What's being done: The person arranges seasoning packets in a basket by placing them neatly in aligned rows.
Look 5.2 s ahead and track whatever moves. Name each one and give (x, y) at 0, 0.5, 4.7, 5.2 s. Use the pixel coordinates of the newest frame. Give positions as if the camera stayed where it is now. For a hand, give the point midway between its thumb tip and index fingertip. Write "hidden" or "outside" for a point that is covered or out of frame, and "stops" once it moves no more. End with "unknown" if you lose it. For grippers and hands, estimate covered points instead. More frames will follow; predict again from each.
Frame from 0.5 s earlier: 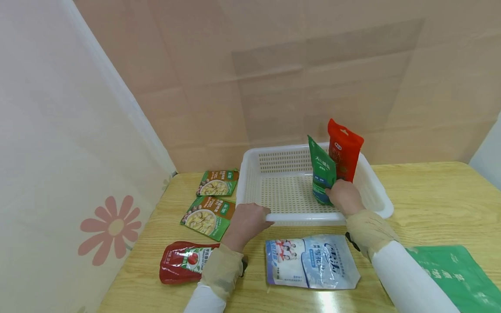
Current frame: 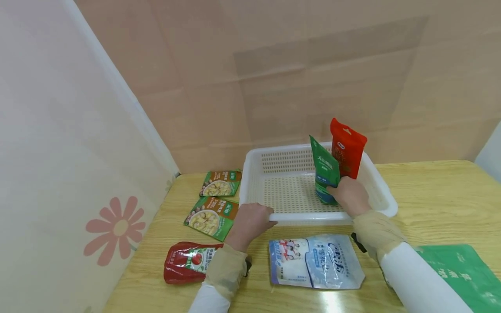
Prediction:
light green salt pouch: (454, 277) (454, 277) hidden (438, 242)

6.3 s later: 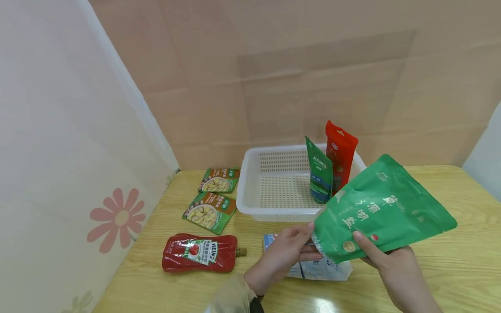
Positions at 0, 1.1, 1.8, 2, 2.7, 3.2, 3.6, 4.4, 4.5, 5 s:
light green salt pouch: (377, 211) (333, 196) (335, 195) (338, 191) (341, 181) (335, 175) (319, 161) (301, 161) (300, 163) (299, 169)
left hand: (324, 231) (301, 218) (297, 217) (285, 207) (269, 220) stops
right hand: (368, 229) (329, 226) (326, 217) (328, 215) (335, 204) (328, 199) (315, 183) (307, 180) (308, 182) (309, 187)

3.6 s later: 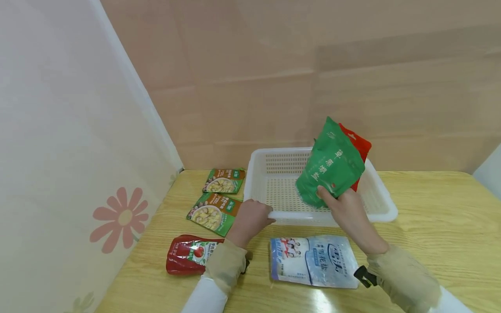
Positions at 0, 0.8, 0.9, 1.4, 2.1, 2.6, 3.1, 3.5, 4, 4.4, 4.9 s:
light green salt pouch: (330, 164) (310, 164) (309, 165) (307, 171) (308, 177) stops
right hand: (325, 187) (315, 183) (316, 186) (317, 191) (320, 201) (320, 202) (321, 201) (319, 198) (320, 193) (321, 193) (322, 201)

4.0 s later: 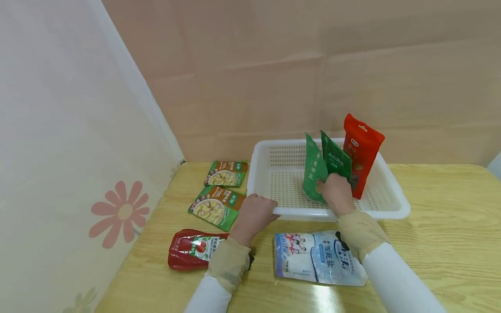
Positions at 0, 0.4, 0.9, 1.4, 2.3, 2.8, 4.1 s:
right hand: (327, 188) (327, 188) (329, 196) (367, 207) (368, 255) (367, 253) (354, 247)

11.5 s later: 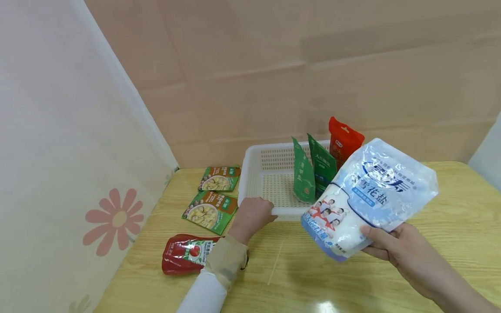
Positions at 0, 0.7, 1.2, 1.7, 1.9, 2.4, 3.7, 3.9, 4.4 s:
white and blue salt pouch: hidden (318, 150) (290, 158) (285, 161) (284, 163) (288, 167) stops

